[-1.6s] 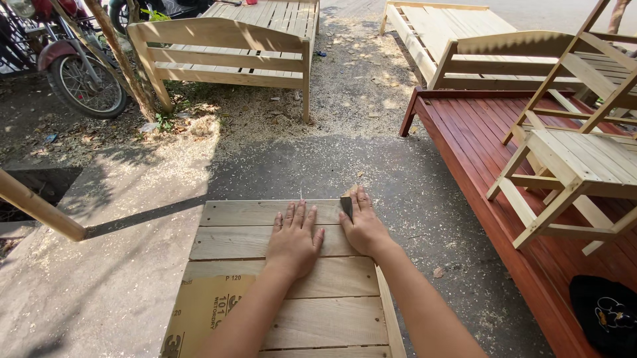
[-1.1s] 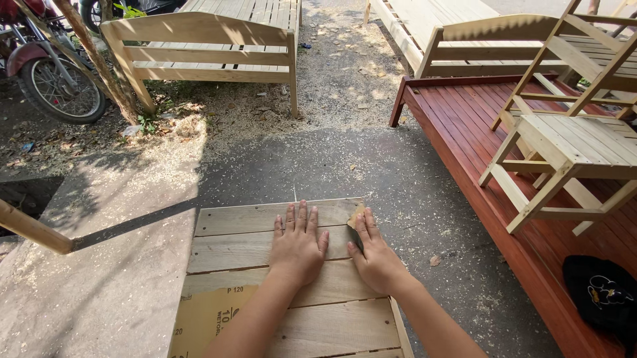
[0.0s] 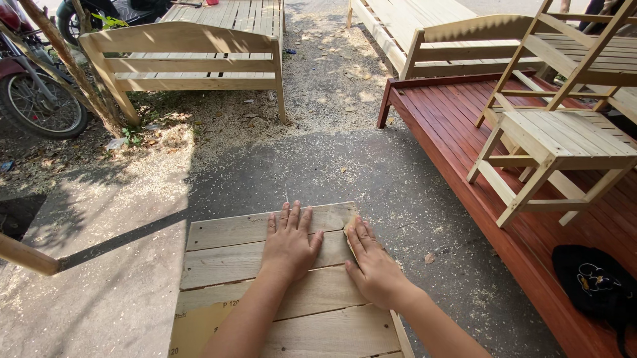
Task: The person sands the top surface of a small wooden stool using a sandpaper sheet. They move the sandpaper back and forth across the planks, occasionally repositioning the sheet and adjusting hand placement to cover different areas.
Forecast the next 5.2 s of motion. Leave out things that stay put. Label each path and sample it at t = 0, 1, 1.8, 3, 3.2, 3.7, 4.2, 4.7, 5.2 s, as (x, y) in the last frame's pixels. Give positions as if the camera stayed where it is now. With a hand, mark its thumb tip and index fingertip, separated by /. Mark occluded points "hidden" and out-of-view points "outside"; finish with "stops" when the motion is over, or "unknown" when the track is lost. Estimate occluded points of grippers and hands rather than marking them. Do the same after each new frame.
worn sandpaper piece: (351, 230) (348, 234) (344, 207) (362, 251) (352, 207) (401, 264) (366, 257) (347, 201) (351, 210)
left hand: (320, 232)/(306, 206) (327, 238)/(312, 211) (330, 240)/(315, 212) (334, 238)/(318, 210) (333, 237)/(319, 210) stops
right hand: (348, 264)/(351, 229) (344, 243)/(353, 214) (339, 214)/(349, 191) (359, 261)/(371, 228) (345, 212)/(360, 190) (346, 265)/(356, 231) (360, 267)/(369, 234) (341, 211)/(354, 187) (345, 214)/(359, 190)

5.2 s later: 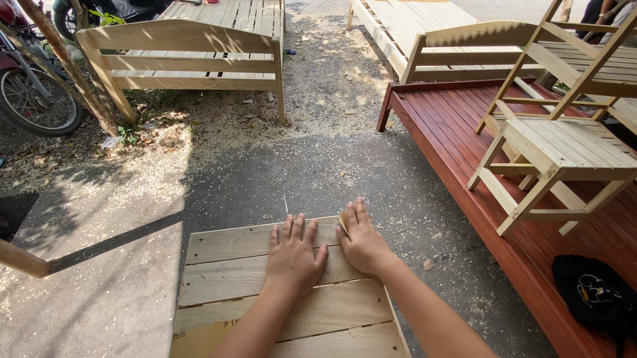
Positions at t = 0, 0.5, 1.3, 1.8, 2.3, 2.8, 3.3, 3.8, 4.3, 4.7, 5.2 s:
worn sandpaper piece: (343, 222) (354, 263) (345, 233) (363, 285) (381, 245) (337, 208) (356, 270) (350, 240) (336, 207) (360, 294) (351, 239)
right hand: (338, 226)/(352, 201) (350, 273)/(360, 239) (343, 239)/(354, 213) (359, 300)/(368, 262) (335, 245)/(343, 216) (332, 213)/(344, 193) (352, 279)/(361, 244) (345, 254)/(351, 222) (331, 212)/(341, 191) (358, 304)/(361, 265) (346, 253)/(354, 221)

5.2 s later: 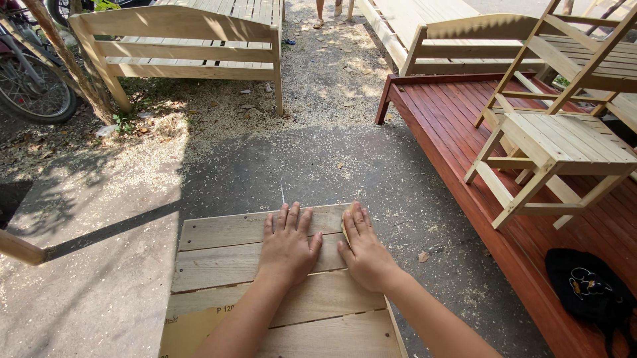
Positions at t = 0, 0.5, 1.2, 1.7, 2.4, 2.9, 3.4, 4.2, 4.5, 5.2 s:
worn sandpaper piece: (346, 229) (334, 196) (340, 212) (357, 268) (383, 286) (342, 241) (339, 198) (373, 210) (385, 291) (388, 263)
right hand: (341, 242)/(350, 211) (329, 201)/(342, 181) (334, 217)/(347, 193) (354, 281)/(362, 246) (354, 292)/(363, 254) (339, 251)/(348, 220) (332, 205)/(342, 184) (328, 201)/(339, 182) (332, 304)/(337, 260) (338, 272)/(345, 236)

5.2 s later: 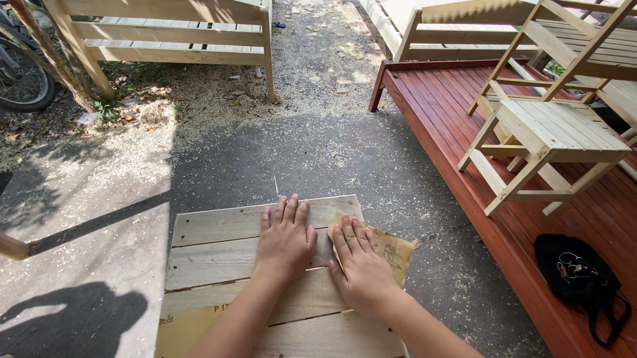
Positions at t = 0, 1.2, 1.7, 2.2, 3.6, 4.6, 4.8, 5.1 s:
worn sandpaper piece: (382, 253) (338, 186) (354, 232) (368, 234) (335, 212) (354, 216) (358, 231) (359, 230)
right hand: (332, 262)/(340, 226) (329, 191)/(343, 171) (352, 255)/(363, 221) (347, 257)/(358, 223) (330, 222)/(340, 191) (351, 235)/(360, 204) (355, 248)/(362, 216) (352, 245)/(361, 215)

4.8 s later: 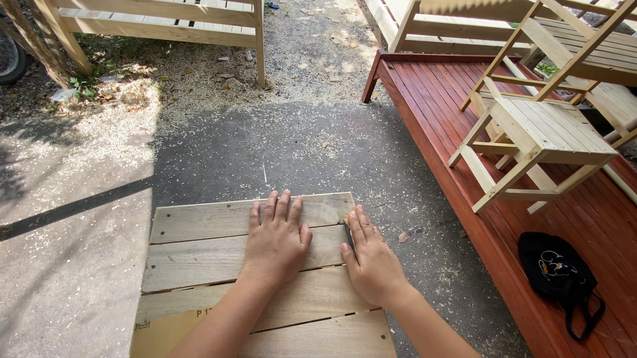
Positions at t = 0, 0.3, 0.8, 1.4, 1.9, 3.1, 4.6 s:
worn sandpaper piece: (348, 228) (350, 229) (343, 240) (335, 226) (373, 229) (345, 224) (242, 222)
fresh 3M sandpaper sheet: (164, 334) (164, 334) (164, 334) (164, 334) (164, 334) (164, 334) (186, 341)
left hand: (304, 226)/(295, 196) (302, 227)/(294, 197) (302, 226)/(294, 196) (301, 226)/(292, 196) (295, 223)/(289, 196) (294, 225)/(286, 197) (205, 301)/(205, 260)
right hand: (345, 245)/(353, 212) (342, 242)/(352, 211) (335, 249)/(345, 215) (331, 236)/(341, 205) (318, 213)/(333, 182) (331, 249)/(342, 214) (224, 231)/(212, 203)

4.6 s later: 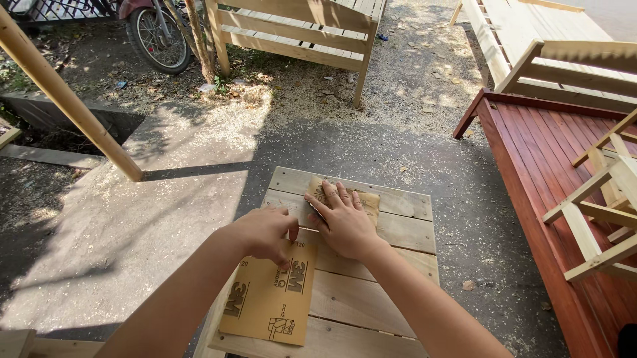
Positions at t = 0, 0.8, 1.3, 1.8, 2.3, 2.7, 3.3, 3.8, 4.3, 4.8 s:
worn sandpaper piece: (346, 203) (345, 225) (345, 225) (333, 224) (329, 214) (327, 210) (329, 212) (326, 213) (323, 210) (328, 220)
fresh 3M sandpaper sheet: (271, 292) (297, 237) (395, 216) (406, 230) (413, 222) (417, 248) (442, 234) (423, 249) (423, 238) (419, 227)
left hand: (285, 272)/(291, 240) (299, 185)/(304, 184) (357, 183)/(358, 169) (371, 216)/(369, 190) (371, 219)/(368, 193) (373, 222)/(370, 196) (375, 223)/(373, 196) (374, 226)/(372, 199) (372, 224)/(371, 198) (347, 217)/(359, 196)
right hand: (311, 220)/(306, 195) (322, 226)/(319, 188) (408, 221)/(402, 194) (387, 242)/(406, 212) (403, 230)/(414, 206) (406, 248)/(417, 221) (408, 234)/(418, 209) (411, 246)/(421, 220) (412, 238)/(420, 214) (410, 236)/(419, 213)

